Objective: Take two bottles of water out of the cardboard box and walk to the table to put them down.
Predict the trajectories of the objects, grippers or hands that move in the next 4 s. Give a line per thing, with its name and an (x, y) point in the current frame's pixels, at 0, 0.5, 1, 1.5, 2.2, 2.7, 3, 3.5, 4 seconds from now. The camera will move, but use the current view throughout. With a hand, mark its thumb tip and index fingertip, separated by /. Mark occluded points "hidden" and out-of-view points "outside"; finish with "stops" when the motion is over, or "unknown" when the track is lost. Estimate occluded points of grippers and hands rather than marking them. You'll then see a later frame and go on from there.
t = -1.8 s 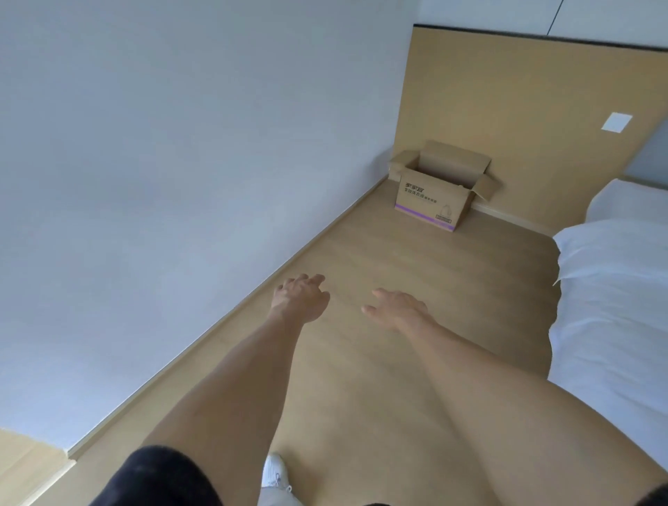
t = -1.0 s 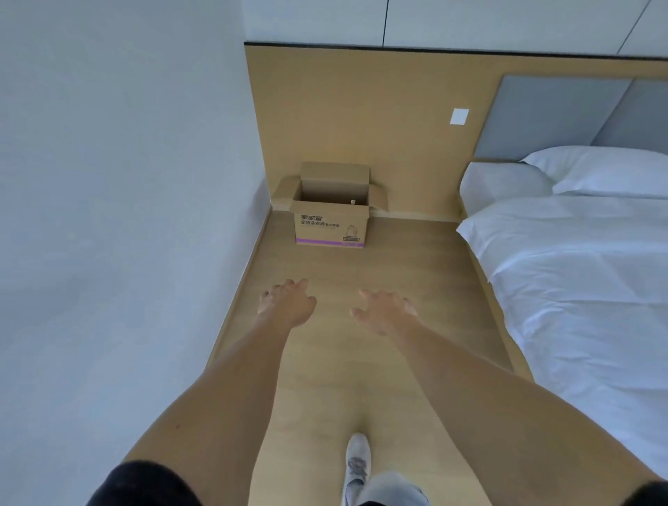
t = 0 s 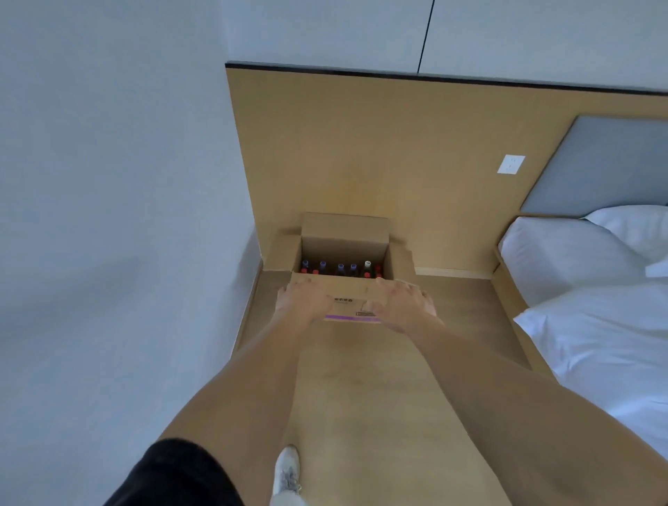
white-capped water bottle with red and white label: hidden hidden (320, 271) (320, 271) (320, 271) (324, 281) (343, 276) (349, 275) (349, 275)
left hand: (322, 296)/(320, 289) (321, 224)/(324, 219) (339, 197)/(338, 194) (342, 213)/(341, 211) (320, 266)/(318, 268) (322, 280)/(323, 279) (343, 276)/(342, 275) (348, 277)/(345, 273) (309, 279)/(308, 284)
right hand: (372, 303)/(378, 285) (357, 233)/(366, 228) (366, 202)/(369, 199) (362, 214)/(365, 214) (350, 261)/(353, 261) (354, 270)/(358, 269) (355, 271)/(360, 269) (358, 275)/(363, 274) (350, 274)/(354, 272)

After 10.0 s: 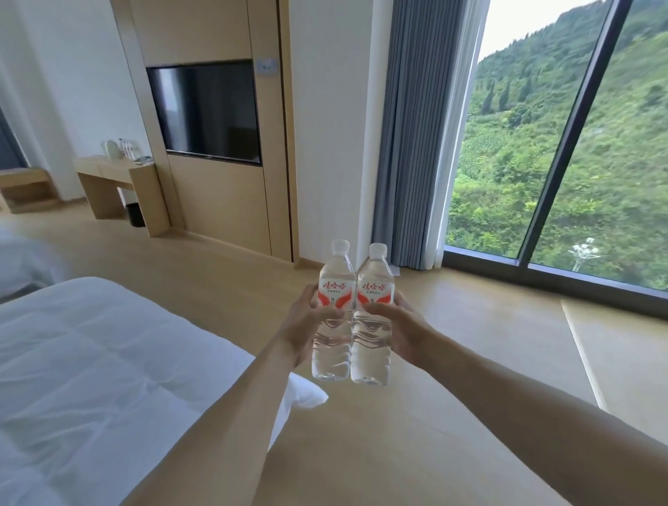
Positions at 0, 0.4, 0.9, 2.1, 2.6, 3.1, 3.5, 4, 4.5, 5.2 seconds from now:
white-capped water bottle with red and white label: (373, 315) (379, 237) (339, 205) (259, 168) (214, 167) (183, 175) (161, 170) (144, 166) (122, 157) (91, 153)
white-capped water bottle with red and white label: (335, 312) (350, 238) (318, 205) (248, 168) (201, 171) (171, 179) (149, 172) (133, 168) (111, 159) (81, 154)
left hand: (345, 318)/(335, 290) (362, 238)/(349, 223) (325, 204)/(319, 195) (254, 166)/(245, 162) (206, 169)/(197, 165) (176, 177)/(169, 175) (155, 169)/(145, 170) (138, 165)/(129, 166) (114, 156)/(110, 156) (85, 152)/(77, 153)
right hand: (360, 313)/(359, 292) (370, 231)/(368, 221) (330, 202)/(332, 194) (255, 167)/(253, 163) (209, 168)/(206, 160) (180, 173)/(176, 171) (157, 167)/(151, 169) (140, 163)/(135, 164) (118, 154)/(115, 156) (88, 150)/(83, 153)

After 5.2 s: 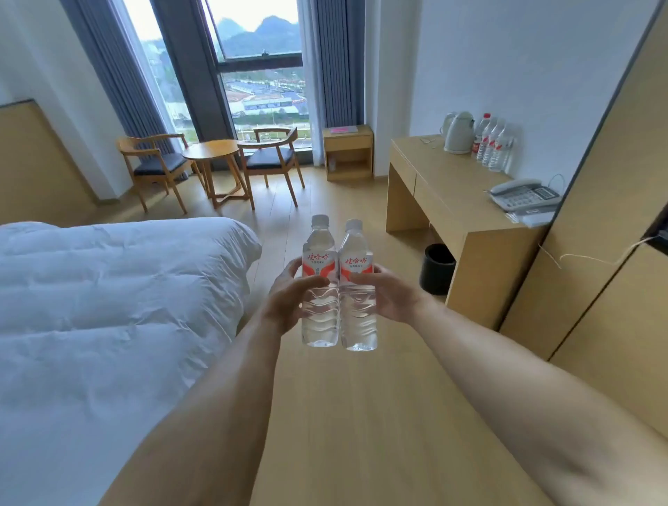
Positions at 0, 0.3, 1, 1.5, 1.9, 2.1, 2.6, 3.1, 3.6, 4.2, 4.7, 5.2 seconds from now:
white-capped water bottle with red and white label: (357, 287) (355, 242) (373, 168) (392, 149) (421, 144) (443, 148) (475, 150) (489, 155) (500, 157) (498, 152) stops
white-capped water bottle with red and white label: (319, 283) (326, 241) (357, 168) (377, 145) (407, 138) (430, 141) (471, 144) (482, 149) (488, 148) (486, 146) (493, 146) (497, 148)
left hand: (334, 286)/(320, 260) (334, 242)/(323, 223) (359, 173)/(362, 158) (378, 149)/(383, 138) (407, 139)/(412, 134) (429, 145)/(436, 137) (464, 147)/(478, 143) (473, 152)/(493, 145) (482, 154)/(497, 140) (485, 149)/(503, 131) (495, 146)/(508, 131) (500, 147)/(514, 131)
right hand: (344, 282)/(334, 270) (345, 239)/(340, 230) (366, 164)/(365, 160) (386, 146)/(387, 145) (415, 139)/(422, 138) (436, 145)/(447, 144) (470, 148)/(482, 146) (480, 156)/(496, 154) (491, 158)/(506, 156) (495, 151)/(513, 144) stops

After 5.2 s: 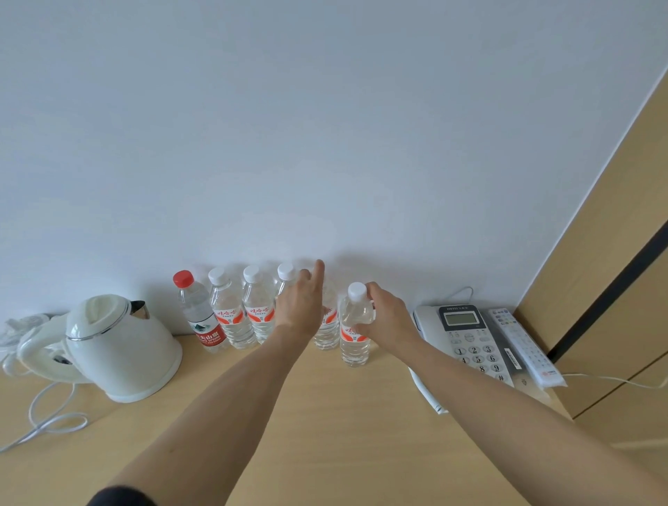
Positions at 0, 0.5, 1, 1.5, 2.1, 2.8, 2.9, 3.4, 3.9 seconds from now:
white-capped water bottle with red and white label: (356, 326) (359, 316) (352, 299) stops
white-capped water bottle with red and white label: (327, 316) (327, 311) (326, 309) (326, 304) (323, 303) (323, 303) (323, 303) (323, 304) (325, 313)
left hand: (320, 308)/(315, 269) (317, 297)/(318, 264) (316, 302)/(316, 262) (317, 298)/(319, 260) (322, 277)/(319, 258) (321, 278)/(315, 254) (319, 276)/(314, 258) (302, 280)/(315, 262) (293, 293)/(301, 257)
right hand: (349, 325)/(362, 297) (356, 316)/(366, 289) (351, 300)/(358, 277) (349, 300)/(364, 279) (348, 286)/(363, 283) (350, 283)/(363, 278) (350, 284)/(365, 279) (362, 299)/(366, 281) (362, 294)/(365, 276)

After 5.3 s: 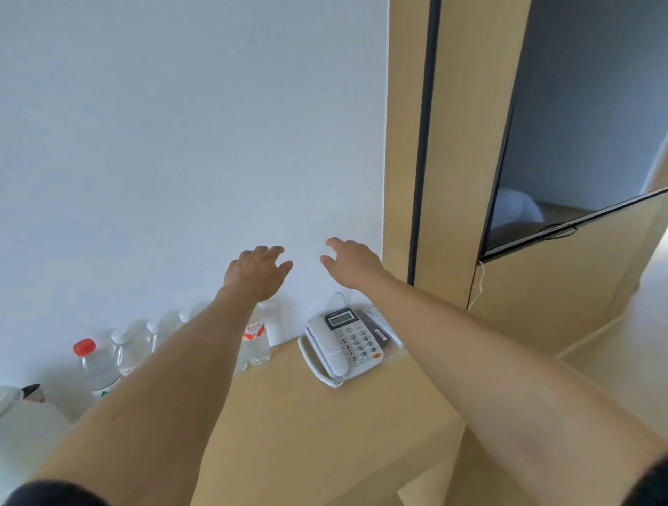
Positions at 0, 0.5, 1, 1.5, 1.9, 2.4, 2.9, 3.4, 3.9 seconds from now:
left hand: (287, 260)/(280, 249) (513, 273)/(496, 254) outside outside outside outside outside outside outside
right hand: (324, 254)/(329, 242) (542, 275)/(533, 262) outside outside outside outside outside outside outside

